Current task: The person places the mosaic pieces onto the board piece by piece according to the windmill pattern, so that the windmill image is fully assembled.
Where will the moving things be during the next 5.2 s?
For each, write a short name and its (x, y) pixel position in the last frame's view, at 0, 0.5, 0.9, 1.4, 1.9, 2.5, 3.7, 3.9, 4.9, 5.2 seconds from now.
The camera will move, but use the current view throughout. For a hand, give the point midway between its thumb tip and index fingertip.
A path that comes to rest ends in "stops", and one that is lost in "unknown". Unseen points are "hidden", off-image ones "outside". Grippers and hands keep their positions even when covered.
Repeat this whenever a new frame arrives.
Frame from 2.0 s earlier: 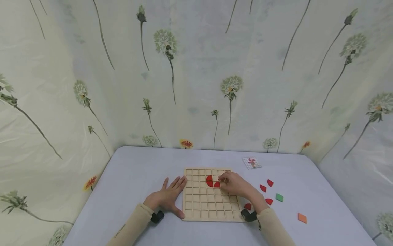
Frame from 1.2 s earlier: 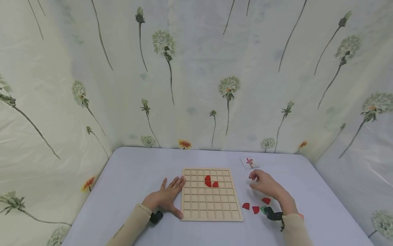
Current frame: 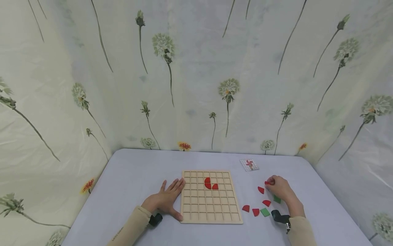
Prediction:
red quarter-circle mosaic piece: (268, 183) (270, 184) (269, 184) (268, 186) (271, 185) (273, 185) (255, 177) (245, 178) (222, 185) (221, 186)
right hand: (272, 182) (273, 183) (273, 179) (275, 182) (276, 184) (278, 183) (260, 176) (250, 177) (228, 183) (228, 184)

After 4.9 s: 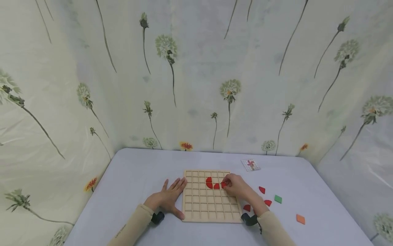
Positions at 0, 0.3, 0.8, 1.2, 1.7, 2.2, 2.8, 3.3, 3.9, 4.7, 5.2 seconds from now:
red quarter-circle mosaic piece: (262, 190) (262, 190) (262, 190) (262, 190) (262, 190) (262, 190) (262, 190) (262, 190) (262, 190) (260, 186) (256, 184)
right hand: (230, 183) (229, 184) (228, 184) (228, 184) (228, 184) (228, 184) (228, 184) (240, 183) (266, 182) (265, 185) (262, 184)

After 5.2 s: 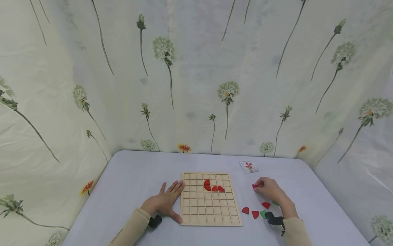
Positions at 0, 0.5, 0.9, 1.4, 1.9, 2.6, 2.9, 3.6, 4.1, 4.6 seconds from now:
red quarter-circle mosaic piece: (255, 186) (254, 187) (251, 185) (232, 185) (214, 188) (201, 192) stops
right hand: (260, 186) (260, 186) (255, 184) (237, 185) (220, 186) (207, 190) (207, 191) (207, 190) stops

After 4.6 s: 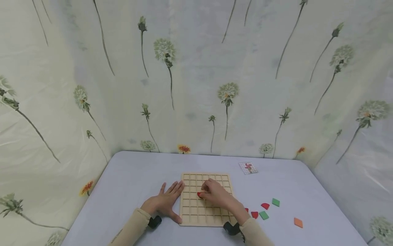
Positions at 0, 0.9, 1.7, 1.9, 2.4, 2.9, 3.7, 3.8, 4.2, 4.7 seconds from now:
red quarter-circle mosaic piece: (247, 210) (247, 210) (244, 205) (244, 202) (247, 199) (246, 199) (246, 199) (246, 199) stops
right hand: (209, 190) (245, 198) (250, 204) (250, 200) (252, 193) (254, 186) (252, 195) (252, 195) (252, 197) (250, 194)

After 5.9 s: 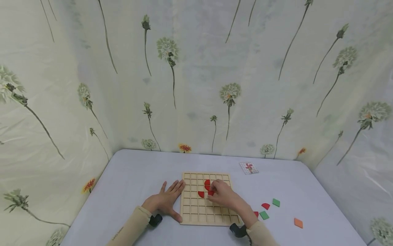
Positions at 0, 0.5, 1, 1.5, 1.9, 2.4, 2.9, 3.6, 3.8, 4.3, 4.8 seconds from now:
red quarter-circle mosaic piece: (256, 214) (256, 214) (256, 214) (256, 214) (256, 214) (256, 214) (256, 214) (255, 214) (255, 215) (253, 212) (251, 203)
right hand: (216, 192) (214, 193) (214, 192) (214, 192) (214, 192) (217, 191) (234, 194) (259, 210) (260, 212) (258, 209) (255, 202)

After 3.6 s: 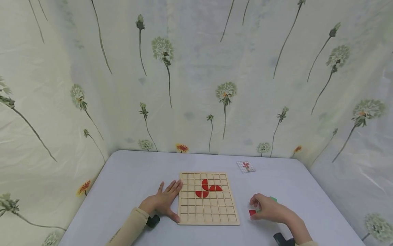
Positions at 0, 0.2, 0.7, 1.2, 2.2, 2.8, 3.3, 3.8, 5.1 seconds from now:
red quarter-circle mosaic piece: (252, 213) (252, 213) (250, 210) (248, 202) (247, 197) (247, 197) (247, 196) (242, 193) (214, 194)
right hand: (256, 208) (257, 210) (256, 207) (252, 200) (252, 196) (251, 193) (251, 195) (246, 191) (218, 192)

